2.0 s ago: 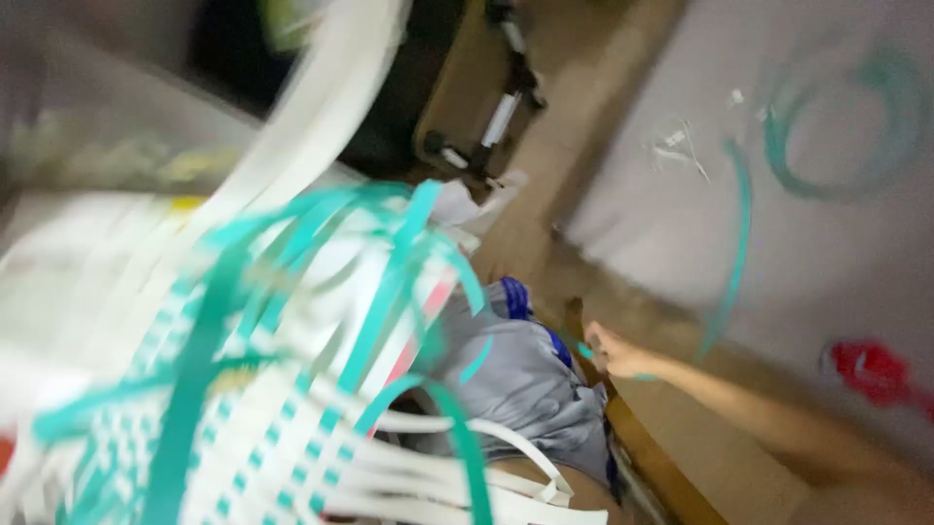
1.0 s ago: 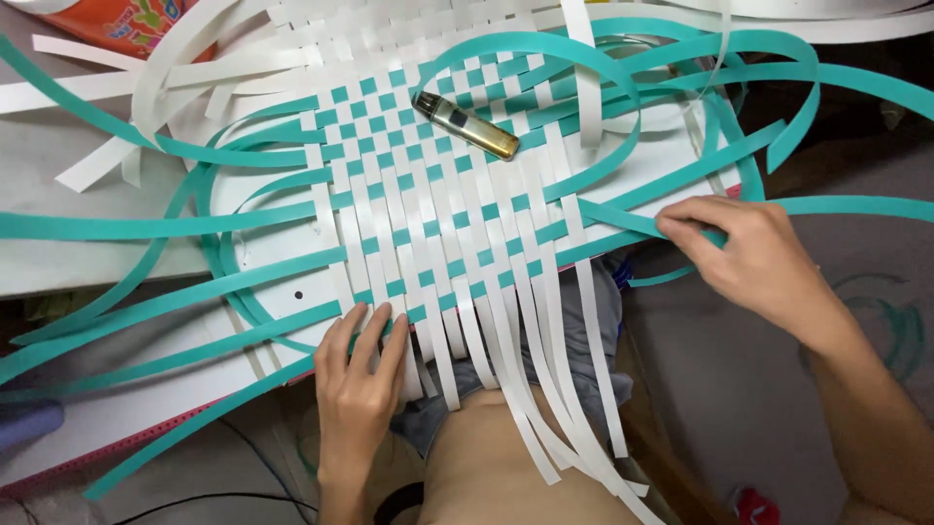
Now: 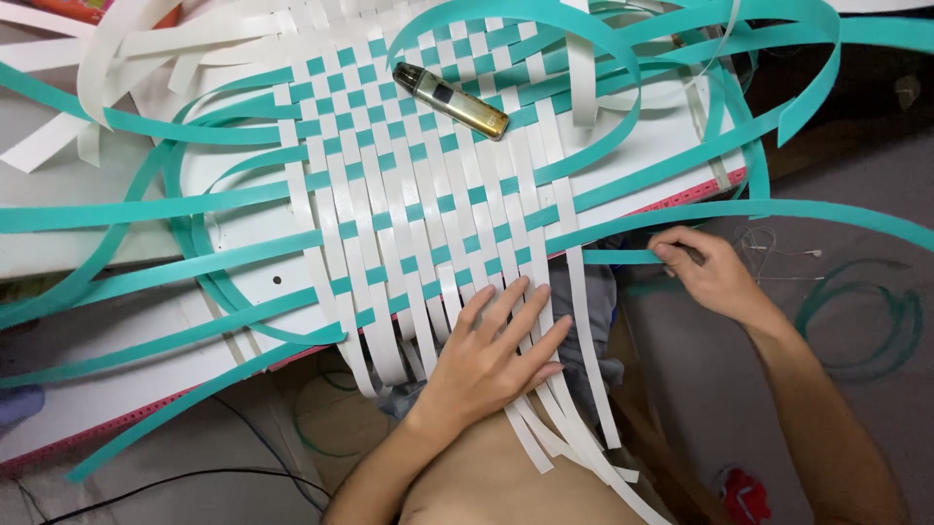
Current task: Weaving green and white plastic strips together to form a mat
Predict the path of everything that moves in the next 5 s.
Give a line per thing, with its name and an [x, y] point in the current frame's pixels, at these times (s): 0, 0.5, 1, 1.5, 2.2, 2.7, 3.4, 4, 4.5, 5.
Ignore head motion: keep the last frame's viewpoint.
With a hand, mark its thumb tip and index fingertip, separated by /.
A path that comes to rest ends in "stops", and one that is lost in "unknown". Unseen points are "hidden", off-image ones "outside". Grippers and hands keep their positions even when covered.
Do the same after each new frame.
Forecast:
green plastic strip: [628, 257] [617, 268] [629, 265] [611, 258] [575, 278] [615, 278] [638, 287] [631, 283] [574, 288] [579, 289]
left hand: [565, 359]/[567, 320] [555, 318]/[555, 294] [539, 298]/[554, 288] [541, 301]/[551, 288] [548, 297]/[548, 290] [515, 286]/[519, 284] [536, 293]/[532, 316] [526, 305]/[524, 316] [505, 323]/[506, 324] [478, 316]/[498, 317]
right hand: [660, 242]/[648, 251] [648, 245]/[634, 253] [663, 250]/[654, 261] [642, 242]/[634, 253] [597, 254]/[590, 269] [644, 280]/[637, 288] [679, 290]/[680, 304] [670, 282]/[668, 295] [612, 268]/[616, 289] [630, 271]/[631, 291]

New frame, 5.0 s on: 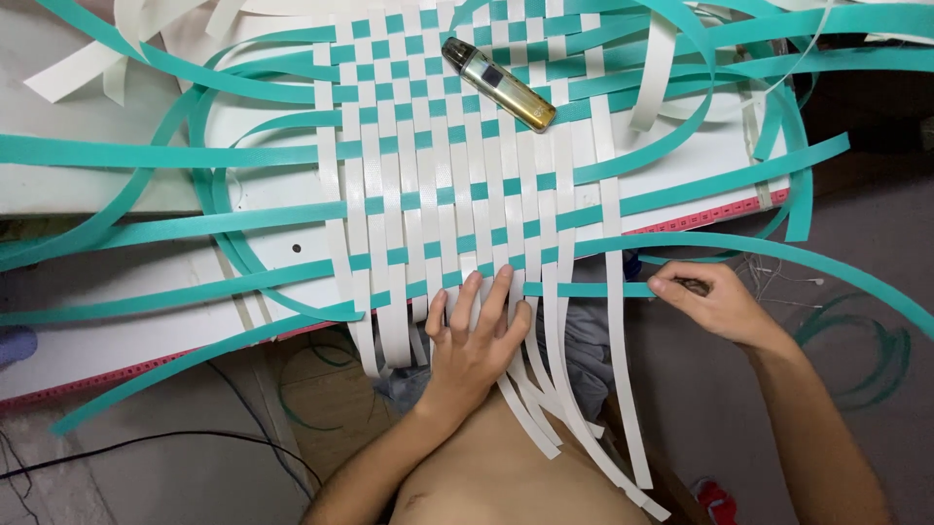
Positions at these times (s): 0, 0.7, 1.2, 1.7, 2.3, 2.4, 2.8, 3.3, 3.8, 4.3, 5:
green plastic strip: [598, 290] [594, 289] [590, 284] [585, 287] [580, 285] [579, 283] [576, 286] [573, 300] [579, 300] [552, 297] [548, 301]
left hand: [501, 305]/[521, 308] [512, 310]/[521, 308] [506, 298]/[503, 304] [479, 306]/[502, 308] [473, 311]/[483, 309] [468, 307]/[477, 308] [461, 309]/[468, 305] [440, 310]/[453, 308] [434, 314]/[444, 308] [434, 321]/[435, 307] [414, 319]/[424, 308]
right hand: [654, 277]/[650, 298] [639, 276]/[639, 296] [626, 261]/[626, 282] [615, 265]/[621, 293] [598, 266]/[597, 284] [597, 264]/[600, 284] [586, 266]/[591, 289] [607, 301]/[595, 290] [619, 299]/[611, 302] [591, 288]/[581, 293] [587, 293]/[580, 291]

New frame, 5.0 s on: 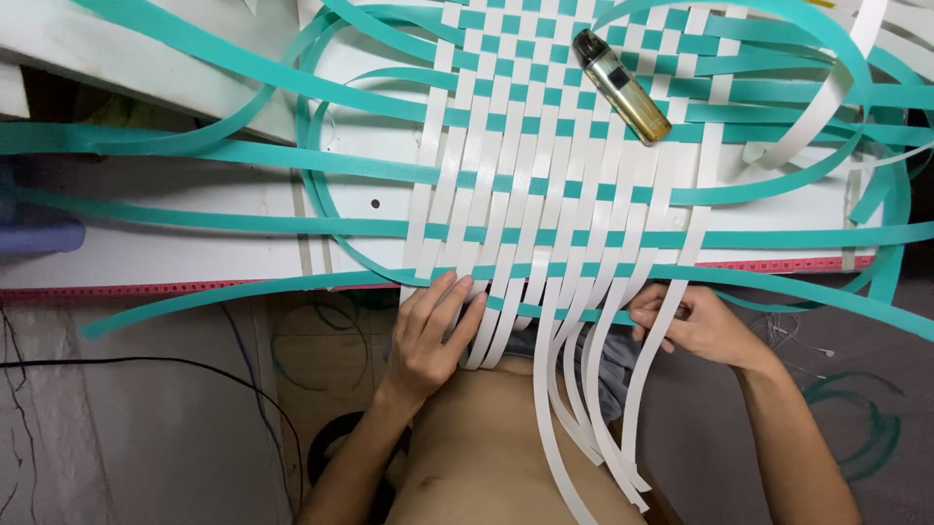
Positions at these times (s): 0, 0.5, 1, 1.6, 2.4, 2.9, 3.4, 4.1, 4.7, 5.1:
green plastic strip: [591, 315] [590, 316] [591, 316] [564, 311] [557, 319] [561, 321] [563, 318] [534, 320] stops
left hand: [474, 305]/[488, 296] [466, 303]/[488, 295] [462, 292]/[475, 293] [452, 311]/[458, 294] [453, 310]/[459, 296] [427, 307]/[441, 297] [422, 302]/[428, 297] [422, 309]/[426, 298] [417, 310]/[425, 300] [408, 310]/[411, 305]
right hand: [634, 316]/[626, 313] [634, 318]/[628, 318] [640, 316]/[635, 323] [611, 308]/[603, 302] [602, 312]/[599, 305] [617, 338]/[613, 336] [622, 331]/[644, 358] [593, 318]/[602, 335] [572, 306]/[599, 333] [585, 325]/[601, 349]

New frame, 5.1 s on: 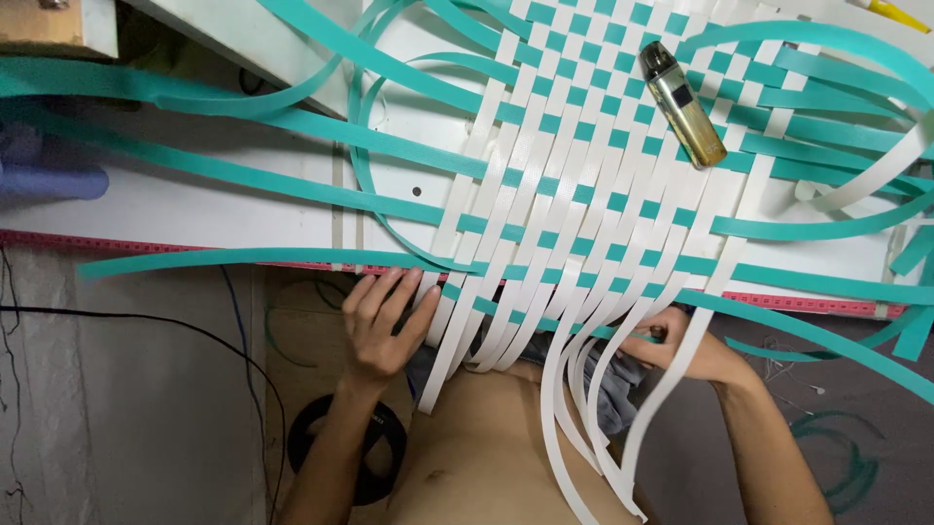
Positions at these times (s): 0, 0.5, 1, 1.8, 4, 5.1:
green plastic strip: [549, 325] [549, 322] [549, 321] [547, 322] [560, 308] [575, 308]
left hand: [433, 296]/[438, 291] [420, 297]/[396, 262] [410, 296]/[391, 262] [424, 276]/[433, 281] [280, 364]/[307, 300] [392, 297]/[375, 289]
right hand: [605, 331]/[617, 357] [626, 342]/[625, 357] [629, 341]/[632, 361] [614, 330]/[632, 362] [790, 342]/[789, 348] [816, 325]/[810, 348]

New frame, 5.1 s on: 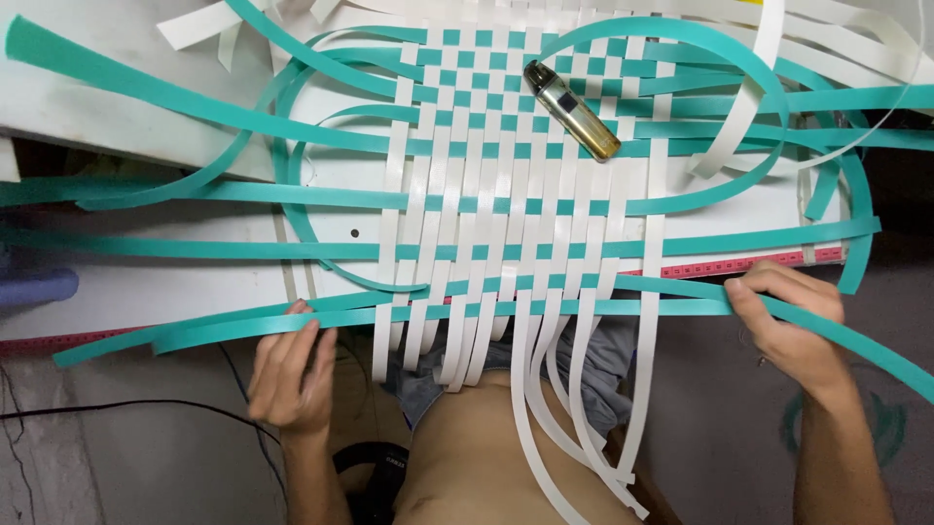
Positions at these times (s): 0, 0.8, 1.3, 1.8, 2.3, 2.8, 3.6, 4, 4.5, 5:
green plastic strip: [504, 308] [507, 307] [504, 309] [495, 311] [454, 318] stops
left hand: [331, 328]/[310, 323] [317, 312]/[310, 305] [317, 314]/[308, 289] [390, 334]/[371, 295] [386, 327]/[372, 296] [459, 325]/[483, 301] [459, 319]/[479, 301] [465, 319]/[480, 304] stops
right hand: [729, 282]/[735, 306] [743, 273]/[786, 260] [738, 232]/[801, 212] [692, 267]/[694, 238] [517, 288]/[509, 266] [509, 244]/[514, 213] [503, 282]/[501, 255] [508, 223]/[506, 203] [509, 229]/[512, 187] [497, 242]/[494, 218]

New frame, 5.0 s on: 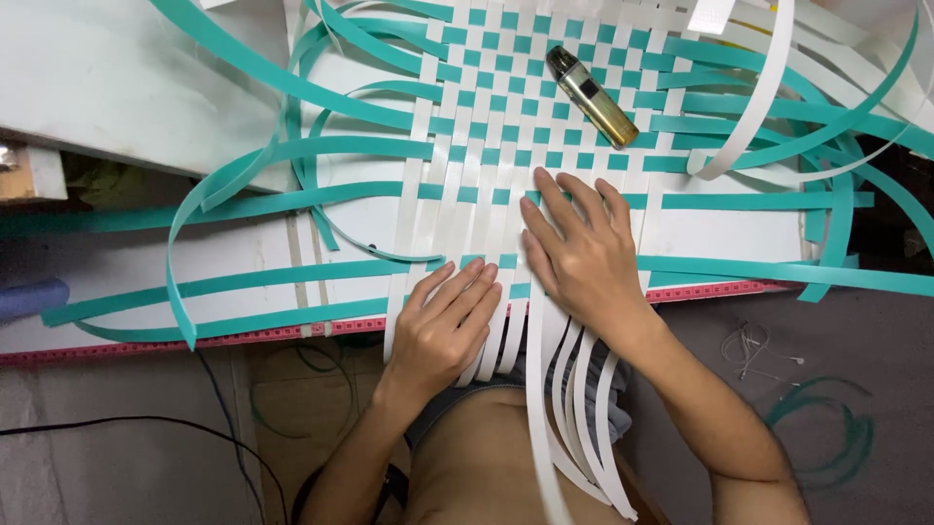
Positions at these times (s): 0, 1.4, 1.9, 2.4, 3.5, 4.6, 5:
left hand: [488, 300]/[507, 288] [486, 295]/[507, 281] [479, 265]/[460, 221] [403, 250]/[393, 225] [400, 278]/[395, 261] [432, 282]/[447, 251] [390, 231]/[373, 199]
right hand: [523, 229]/[519, 206] [553, 236]/[546, 211] [572, 249]/[574, 213] [578, 250]/[581, 212] [585, 249]/[584, 213] [459, 223]/[453, 194] [465, 225]/[454, 196]

